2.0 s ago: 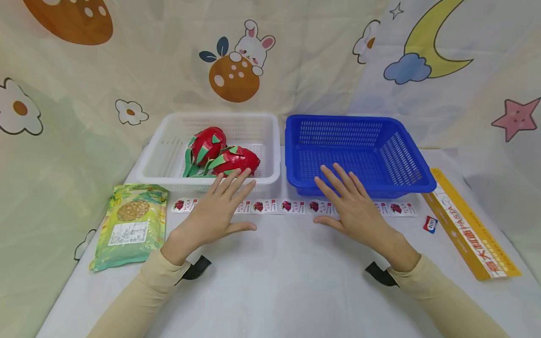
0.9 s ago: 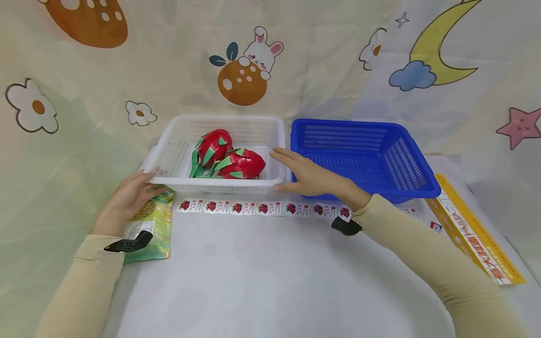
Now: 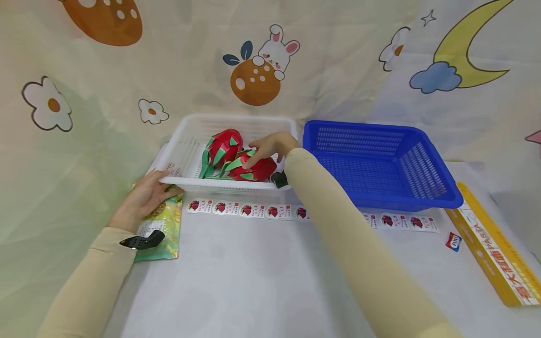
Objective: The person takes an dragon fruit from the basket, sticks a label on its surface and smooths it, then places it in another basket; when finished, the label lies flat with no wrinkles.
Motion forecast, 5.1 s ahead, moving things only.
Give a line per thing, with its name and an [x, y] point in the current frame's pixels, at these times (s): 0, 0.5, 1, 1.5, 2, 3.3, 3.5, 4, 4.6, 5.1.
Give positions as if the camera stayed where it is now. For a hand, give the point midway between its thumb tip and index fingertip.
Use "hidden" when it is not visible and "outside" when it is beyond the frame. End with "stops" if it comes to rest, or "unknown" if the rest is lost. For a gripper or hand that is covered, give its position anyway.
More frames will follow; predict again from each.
red dragon fruit with green leaves: [254, 167] [254, 167] [257, 160] [284, 160] [331, 252] [319, 273] [318, 271] [320, 270] stops
right hand: [247, 155] [245, 161] [250, 154] [288, 153] [335, 245] [323, 267] [323, 265] [323, 263] [349, 240] [352, 221]

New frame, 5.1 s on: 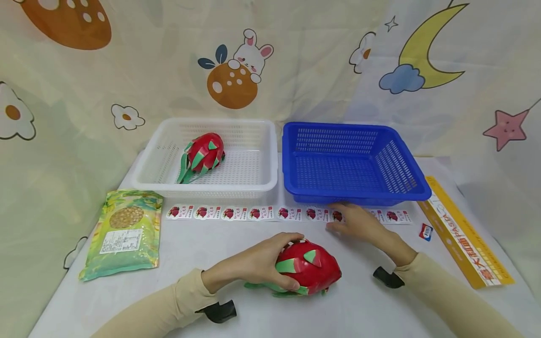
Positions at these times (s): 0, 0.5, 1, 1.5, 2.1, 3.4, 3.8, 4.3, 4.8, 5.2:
long white strip of fruit labels: [289, 214] [289, 214] [289, 214] [293, 218] [282, 211] [311, 221] [316, 219] [315, 216] [294, 213] [294, 213]
white label sticker with dragon fruit picture: [339, 216] [339, 216] [339, 216] [342, 222] [347, 222] [361, 223] [374, 224] [377, 230] [376, 242] [358, 254]
left hand: [304, 263] [304, 264] [304, 263] [307, 259] [330, 222] [327, 222] [322, 219] [322, 215] [318, 237] [314, 261]
right hand: [331, 218] [332, 218] [331, 219] [336, 221] [336, 223] [348, 230] [361, 229] [382, 223] [381, 234] [356, 244]

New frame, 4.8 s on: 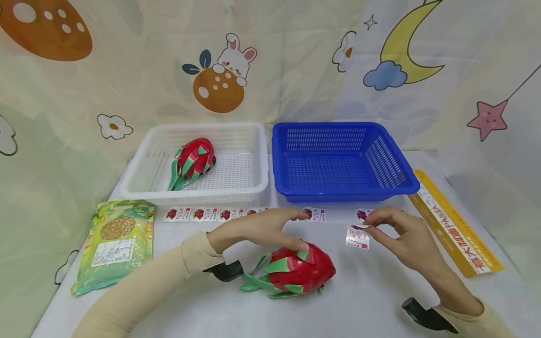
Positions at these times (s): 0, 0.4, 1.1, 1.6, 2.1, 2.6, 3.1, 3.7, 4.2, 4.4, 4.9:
white label sticker with dragon fruit picture: [358, 238] [340, 250] [327, 255] [326, 256] [326, 258] [325, 258] [325, 258] stops
left hand: [310, 236] [308, 260] stops
right hand: [371, 230] [348, 241] [329, 252] [327, 254] [325, 257] [321, 263] [318, 253] [317, 248] [320, 248] [322, 251] [320, 261]

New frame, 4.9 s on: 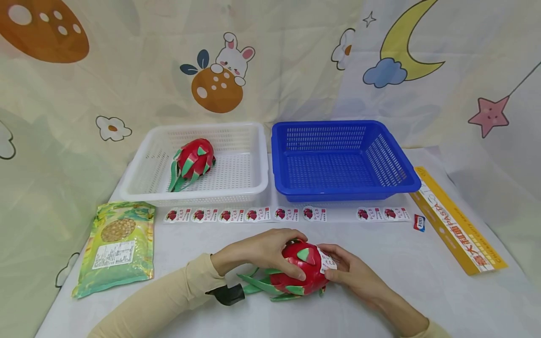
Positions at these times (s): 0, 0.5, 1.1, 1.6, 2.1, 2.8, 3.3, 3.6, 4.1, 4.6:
red dragon fruit with green leaves: [301, 269] [301, 268] [302, 270] [302, 271] [302, 271] [304, 270] [344, 189] [342, 146] [326, 151] [324, 156]
white label sticker with dragon fruit picture: [326, 262] [327, 262] [328, 263] [327, 264] [328, 264] [330, 266] [374, 186] [367, 140] [346, 145] [346, 152]
left hand: [308, 263] [312, 261] [320, 262] [312, 267] [312, 268] [315, 267] [354, 187] [353, 141] [337, 145] [336, 148]
right hand: [321, 260] [322, 264] [323, 266] [357, 235] unknown

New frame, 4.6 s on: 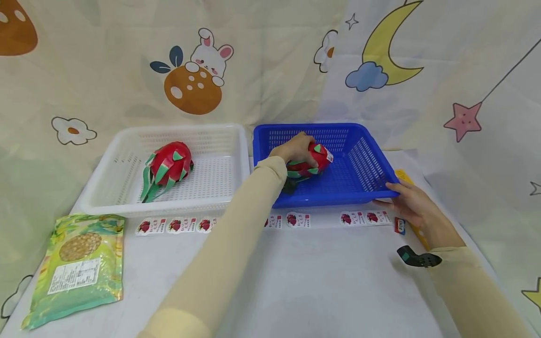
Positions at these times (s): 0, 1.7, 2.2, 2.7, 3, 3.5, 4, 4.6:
left hand: [319, 152] [94, 176] [109, 187] stops

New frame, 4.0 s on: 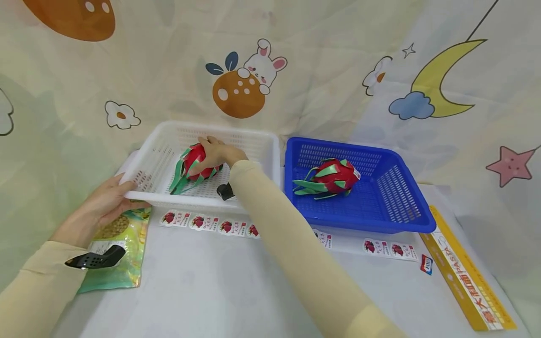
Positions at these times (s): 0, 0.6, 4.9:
red dragon fruit with green leaves: [198, 163] [199, 162] [302, 292]
left hand: [142, 173] [141, 173] [138, 157]
right hand: [194, 154] [196, 157] [313, 293]

